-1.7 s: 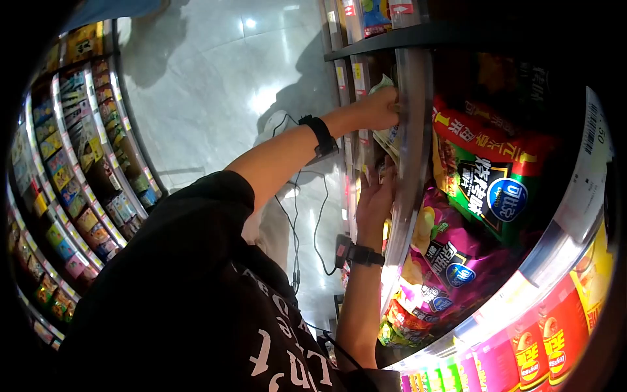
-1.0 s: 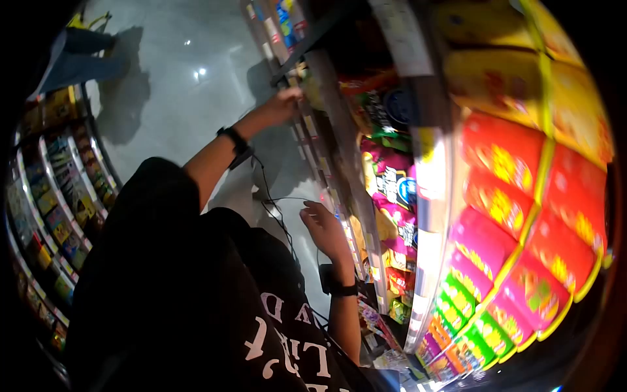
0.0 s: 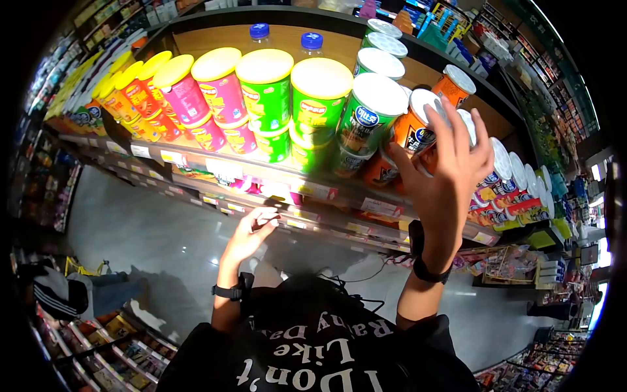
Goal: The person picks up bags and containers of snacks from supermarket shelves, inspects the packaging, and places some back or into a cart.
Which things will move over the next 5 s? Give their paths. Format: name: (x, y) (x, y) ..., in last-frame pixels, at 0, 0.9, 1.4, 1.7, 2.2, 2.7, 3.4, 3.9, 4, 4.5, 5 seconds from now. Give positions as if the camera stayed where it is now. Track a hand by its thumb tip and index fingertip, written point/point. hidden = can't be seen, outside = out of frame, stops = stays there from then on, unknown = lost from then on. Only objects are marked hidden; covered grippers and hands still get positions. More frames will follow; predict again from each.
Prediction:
orange chip can with white lid: (413, 127) (403, 192) (325, 227) (311, 235) (287, 226) (292, 222) (296, 220) (295, 216) (295, 216) (303, 223) (294, 221)
orange chip can with white lid: (464, 127) (464, 127) (464, 127) (464, 127) (464, 127) (443, 147) (338, 220) (332, 222) (332, 222) (379, 204) (442, 152)
left hand: (274, 220)/(277, 208) (275, 215)/(286, 190) (299, 240)/(321, 218) (289, 238)/(317, 227) (269, 234)/(293, 213) (275, 234)/(297, 207) (275, 209)/(303, 195) (274, 202)/(304, 193) (275, 203)/(303, 192) (288, 222)/(310, 193) (277, 223)/(301, 197)
right hand: (409, 147)/(433, 107) (394, 173)/(436, 181) (338, 195)/(344, 171) (326, 204)/(332, 186) (440, 139)/(476, 124) (424, 143)/(443, 136) (359, 186)/(360, 178) (347, 192)/(349, 184) (344, 194)/(350, 182) (380, 195)/(418, 168) (435, 140)/(470, 138)

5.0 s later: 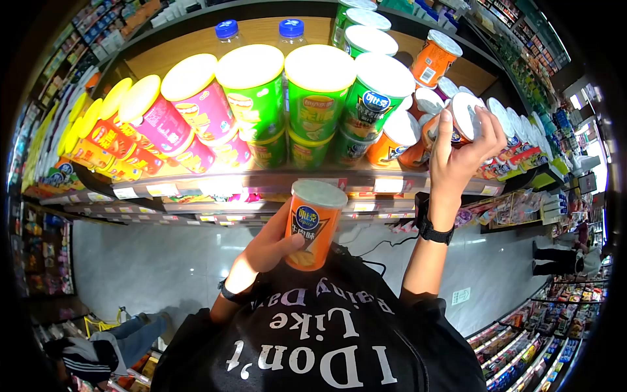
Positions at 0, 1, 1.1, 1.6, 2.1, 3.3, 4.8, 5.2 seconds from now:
orange chip can with white lid: (312, 224) (314, 228) (313, 228) (327, 224) (334, 213) (433, 137) stops
orange chip can with white lid: (454, 123) (457, 144) stops
lime green chip bag: hidden hidden hidden hidden hidden hidden (442, 192) (438, 211)
left hand: (301, 234)/(313, 197) (305, 240)/(312, 199) (304, 238)/(311, 199) (311, 224)/(325, 197) (319, 229)/(320, 184) (297, 236)/(307, 205) (376, 258)/(377, 242) (393, 256)/(392, 240)
right hand: (442, 111)/(478, 105) (430, 130)/(470, 121) (427, 132)/(466, 123) (339, 211)/(343, 170) (328, 234)/(351, 167) (401, 135)/(435, 128) (446, 180)/(463, 171) (441, 215)/(451, 201)

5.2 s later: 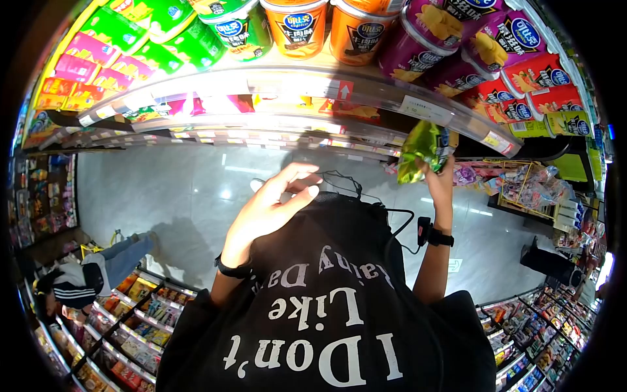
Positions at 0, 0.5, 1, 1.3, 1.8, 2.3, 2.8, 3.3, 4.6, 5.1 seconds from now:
lime green chip bag: (423, 152) (388, 173) (359, 181) (384, 162) (448, 137) (446, 136) (446, 136) (446, 136) hidden hidden
left hand: (312, 190)/(317, 168) (339, 187)/(343, 172) (337, 177)/(335, 160) (328, 179)/(327, 162) (304, 172)/(309, 162) (288, 167)/(294, 158) (327, 179)/(327, 180) (351, 328)/(350, 320) (396, 390)/(392, 384) outside
right hand: (424, 157)/(444, 146) (405, 175)/(393, 171) (381, 182)/(367, 165) (400, 163)/(397, 148) (457, 128)/(478, 132) (416, 159)/(444, 162) (278, 296)/(270, 298) (239, 294)/(235, 291) (290, 375)/(286, 375) outside

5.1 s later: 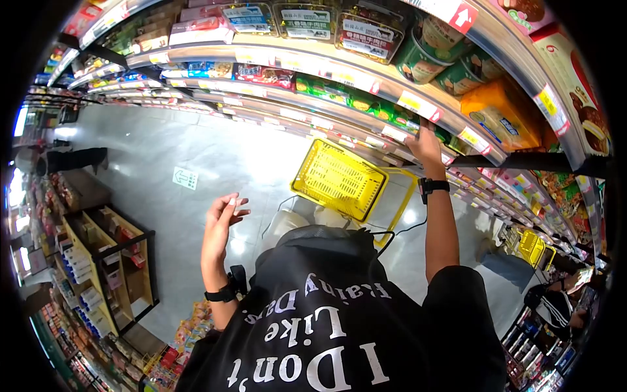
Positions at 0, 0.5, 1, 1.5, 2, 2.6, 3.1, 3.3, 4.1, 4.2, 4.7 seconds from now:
long green cracker packet: (416, 125) (417, 125) (371, 132) (317, 151) (325, 149) (334, 151) (338, 153) (339, 152) (339, 154) (340, 155) (352, 152)
left hand: (233, 197)/(239, 193) (234, 158)/(242, 155) (263, 143)/(268, 127) (299, 158)/(302, 143) (285, 139)/(292, 130) (276, 123)/(289, 120) (285, 127)/(296, 125) (287, 129)/(298, 126) (294, 137)/(297, 133) (295, 139)/(297, 133) (302, 139)/(289, 101)
right hand: (409, 135)/(421, 114) (411, 126)/(420, 121) (379, 147)/(396, 129) (338, 176)/(356, 152) (375, 165)/(395, 143) (392, 170)/(394, 153) (399, 169)/(400, 157) (401, 167)/(400, 159) (395, 165)/(398, 154) (394, 166)/(398, 156) (400, 161)/(405, 155)

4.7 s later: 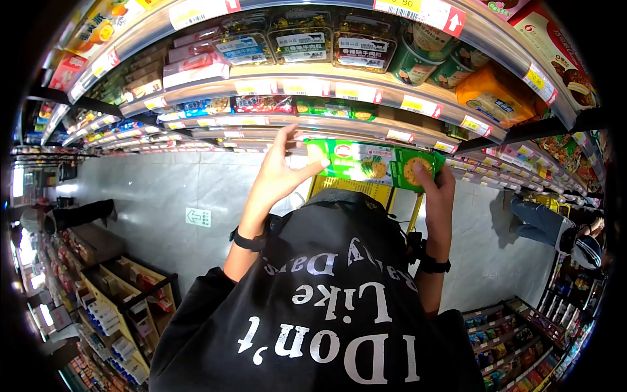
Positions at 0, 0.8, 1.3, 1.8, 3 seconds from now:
long green cracker packet: (372, 164) (353, 163) (302, 169) (315, 179) (345, 175)
left hand: (323, 160)/(301, 126) (330, 181)/(332, 147) (327, 206)/(333, 182) (318, 203)/(325, 157) (291, 171)/(297, 152)
right hand: (418, 163)/(420, 156) (377, 197)/(391, 151) (365, 207)/(381, 160) (382, 206)/(395, 168) (404, 200)/(418, 167)

